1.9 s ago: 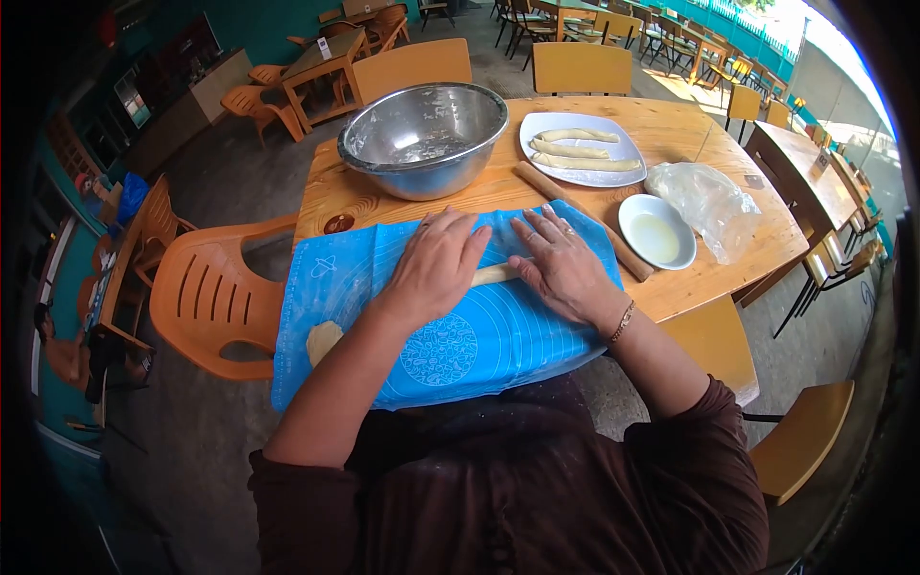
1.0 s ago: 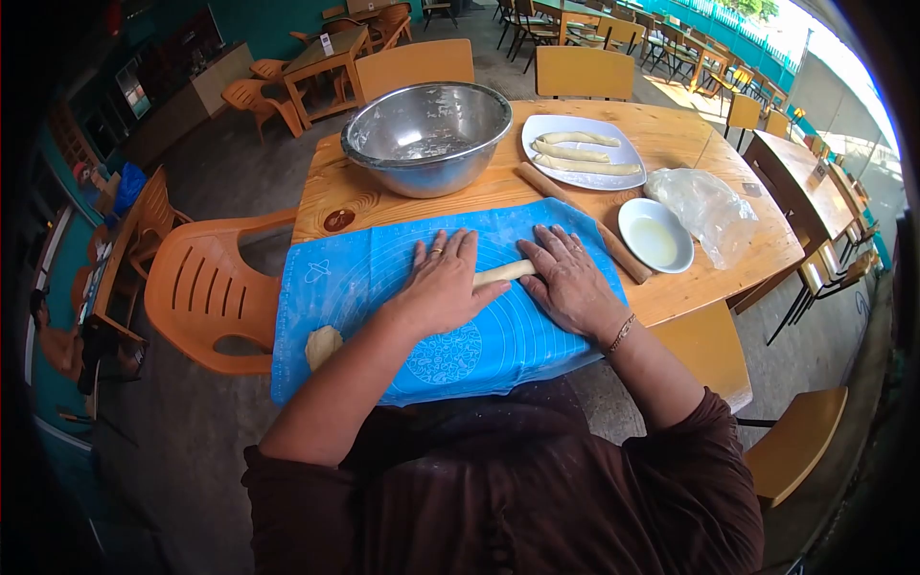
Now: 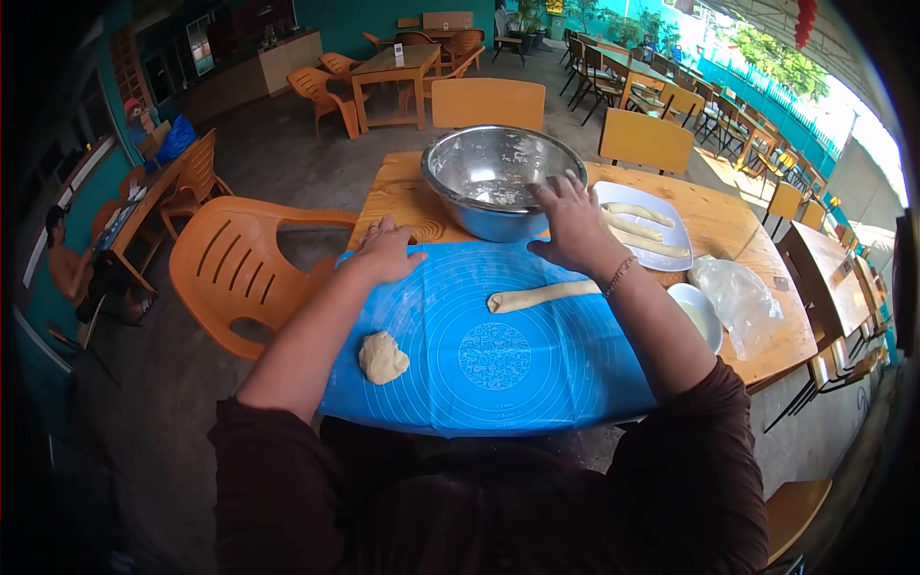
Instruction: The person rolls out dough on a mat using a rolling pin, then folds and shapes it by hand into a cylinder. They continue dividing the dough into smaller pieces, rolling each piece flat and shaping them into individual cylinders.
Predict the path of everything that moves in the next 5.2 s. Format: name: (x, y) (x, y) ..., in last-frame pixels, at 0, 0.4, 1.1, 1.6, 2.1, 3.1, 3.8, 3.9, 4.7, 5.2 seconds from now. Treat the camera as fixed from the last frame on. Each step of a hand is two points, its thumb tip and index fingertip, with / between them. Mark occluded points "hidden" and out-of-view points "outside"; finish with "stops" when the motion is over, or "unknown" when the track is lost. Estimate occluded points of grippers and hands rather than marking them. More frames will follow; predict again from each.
blue silicone baking mat: (489, 333) (476, 323) (457, 279) (465, 293) (479, 308) (485, 304) (482, 318) stops
steel mixing bowl: (503, 181) (504, 172) (514, 125) (506, 143) (473, 163) (457, 174) stops
long dough strip: (546, 295) (546, 295) (546, 295) (546, 295) (546, 295) (546, 295) (546, 295) (546, 295) (525, 269) (528, 284)
left hand: (416, 250)/(406, 237) (431, 235)/(426, 232) (476, 245)/(468, 226) (548, 355)/(557, 348) (530, 329)/(527, 320) (352, 259)/(343, 259) (338, 257)/(328, 249) (408, 292)/(394, 285) (504, 277)/(508, 256) (530, 304)/(528, 281)
right hand: (537, 226)/(541, 192) (533, 222)/(542, 209) (553, 178)/(563, 165) (552, 198)/(560, 180) (507, 211)/(513, 198) (614, 356)/(617, 334) (630, 340)/(625, 327) (601, 308)/(595, 291) (548, 285)/(545, 269) (538, 291)/(539, 285)

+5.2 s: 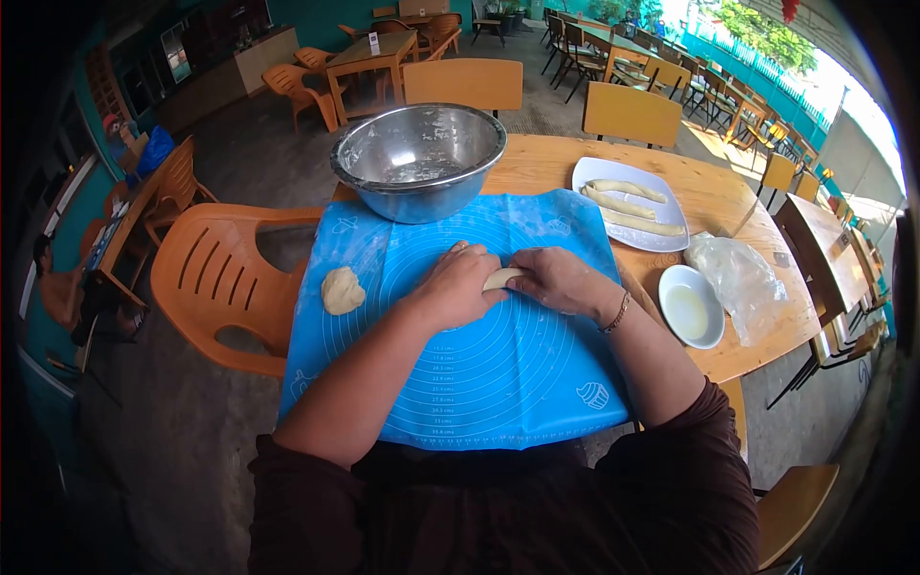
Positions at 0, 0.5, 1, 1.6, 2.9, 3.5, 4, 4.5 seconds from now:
wooden rolling pin: (637, 292) (637, 292) (637, 292) (637, 292) (625, 280) (544, 294) (465, 355) (463, 359)
long dough strip: (500, 277) (519, 271) (446, 267) (463, 266) (495, 297) (481, 327) (468, 366) (468, 366)
small dough piece: hidden (571, 292) (535, 236) (539, 259) stops
left hand: (504, 300)/(501, 274) (522, 280)/(504, 295) (453, 200)/(466, 208) (452, 209)/(459, 215) (503, 308)/(473, 285) (490, 360)/(464, 326) (450, 325)/(432, 287) (473, 376)/(450, 305)
right hand: (512, 285)/(514, 277) (525, 266)/(531, 287) (536, 230)/(556, 209) (486, 291)/(474, 264) (636, 286)/(633, 290) (606, 330)/(604, 303) (479, 343)/(492, 326) (486, 376)/(496, 311)

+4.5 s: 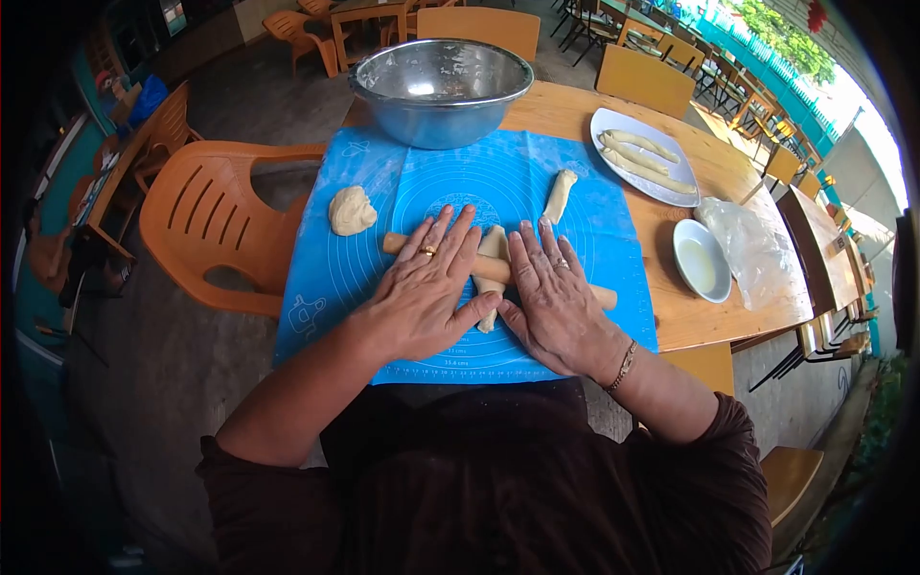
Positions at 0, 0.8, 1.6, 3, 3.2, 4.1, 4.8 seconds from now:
wooden rolling pin: (499, 270) (489, 308) (485, 325) (490, 292) (492, 277) (499, 250) (503, 244)
small dough piece: (559, 196) (559, 196) (559, 196) (559, 196) (559, 196) (552, 194) (630, 195)
left hand: (496, 300)/(472, 226) (481, 244)/(474, 226) (507, 291)/(467, 212) (488, 215)/(460, 183) (489, 201)/(476, 171) (501, 223)/(485, 213) (500, 202)/(475, 183)
right hand: (507, 303)/(521, 234) (538, 257)/(535, 216) (501, 290)/(516, 223) (496, 289)/(513, 222) (501, 243)/(515, 197) (578, 193)/(568, 183) (535, 231)/(552, 192)

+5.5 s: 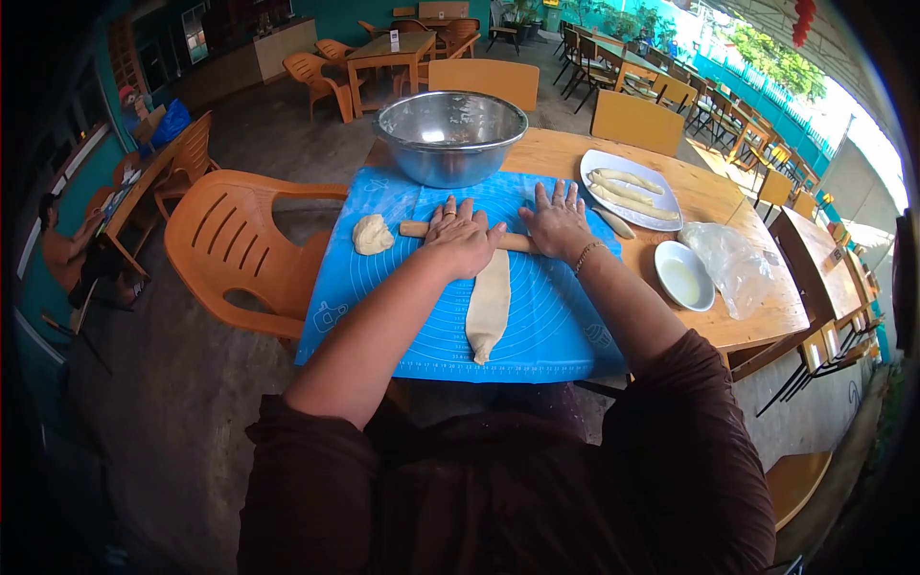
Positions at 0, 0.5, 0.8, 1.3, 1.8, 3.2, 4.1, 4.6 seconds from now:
wooden rolling pin: (506, 240) (497, 237) (496, 237) (489, 235) (495, 237) (569, 142) (577, 136) (512, 189)
long dough strip: (489, 300) (489, 300) (489, 300) (489, 300) (489, 300) (502, 297) (494, 267) (504, 267)
small dough piece: (615, 223) (603, 214) (611, 219) (492, 196) (409, 214) stops
left hand: (500, 224)/(476, 214) (500, 226)/(481, 209) (501, 229)/(482, 225) (410, 163)/(382, 146) (491, 205)/(480, 198) (505, 239)/(492, 234) (441, 248)/(423, 238) (437, 219)/(432, 213)
right hand: (523, 211)/(542, 185) (616, 213)/(620, 217) (616, 227)/(626, 227) (515, 181)/(519, 182) (530, 243)/(534, 229) (568, 191)/(573, 194) (570, 187)/(575, 188) (539, 234)/(536, 219)

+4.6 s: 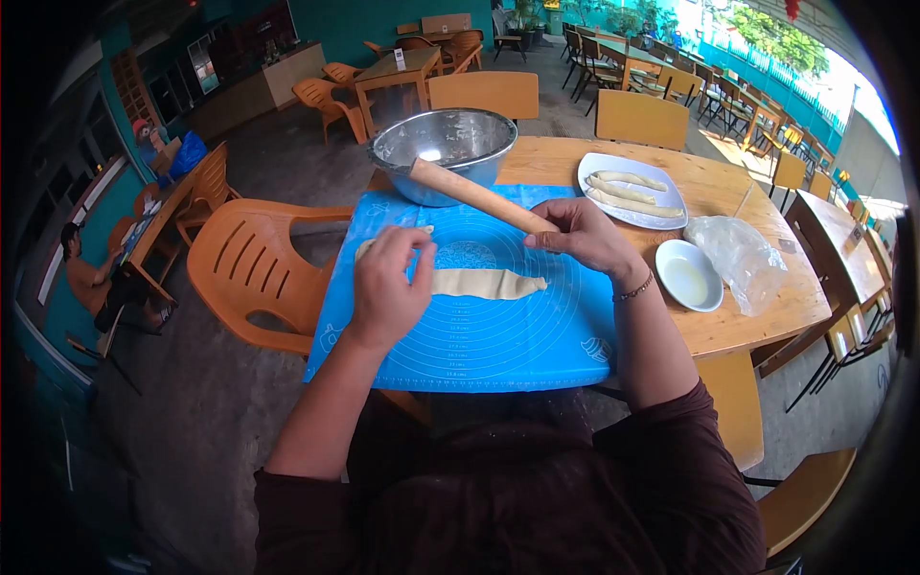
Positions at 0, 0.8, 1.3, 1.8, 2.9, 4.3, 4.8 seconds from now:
wooden rolling pin: (492, 204) (500, 274) (511, 280) (500, 305) (502, 304) (512, 299) (685, 226)
long dough strip: (482, 283) (482, 283) (482, 283) (482, 283) (482, 283) (484, 249) (554, 239)
left hand: (422, 240)/(417, 235) (481, 255)/(467, 225) (495, 279)/(479, 238) (495, 343)/(465, 277) (496, 329)/(468, 265) (521, 218)/(509, 208) (549, 159)/(539, 162)
right hand: (527, 246)/(525, 231) (544, 288)/(535, 261) (544, 253)/(556, 235) (532, 321)/(560, 268) (526, 313)/(549, 252) (590, 325)/(593, 300) (697, 308)/(716, 288)

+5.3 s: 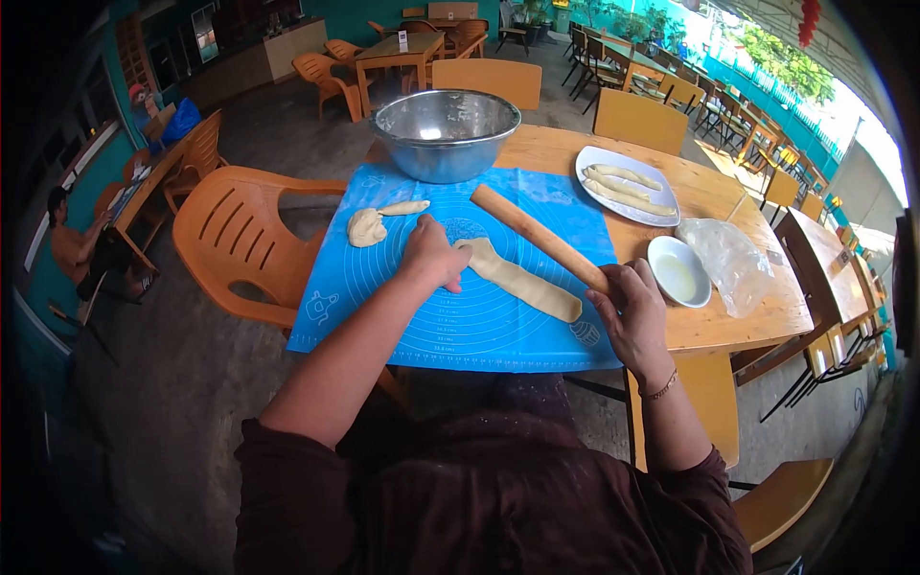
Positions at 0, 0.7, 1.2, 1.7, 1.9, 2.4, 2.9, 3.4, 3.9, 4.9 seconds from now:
wooden rolling pin: (548, 244) (520, 268) (516, 278) (509, 294) (509, 295) (522, 289) (525, 278) (527, 276) (539, 260) (567, 229)
left hand: (473, 251)/(437, 229) (454, 251)/(439, 230) (494, 261)/(482, 236) (464, 303)/(461, 263) (472, 305)/(462, 263) (495, 269)/(477, 232) (510, 249)/(483, 214) (511, 246)/(483, 220) (514, 216)/(487, 194) (468, 272)/(462, 237)
right hand: (595, 292)/(607, 274) (566, 309)/(572, 287) (550, 301)/(553, 273) (527, 338)/(559, 277) (531, 333)/(558, 281) (542, 301)/(566, 253) (546, 270)/(568, 237) (561, 245)/(591, 218) (567, 212)/(595, 198) (578, 287)/(601, 282)

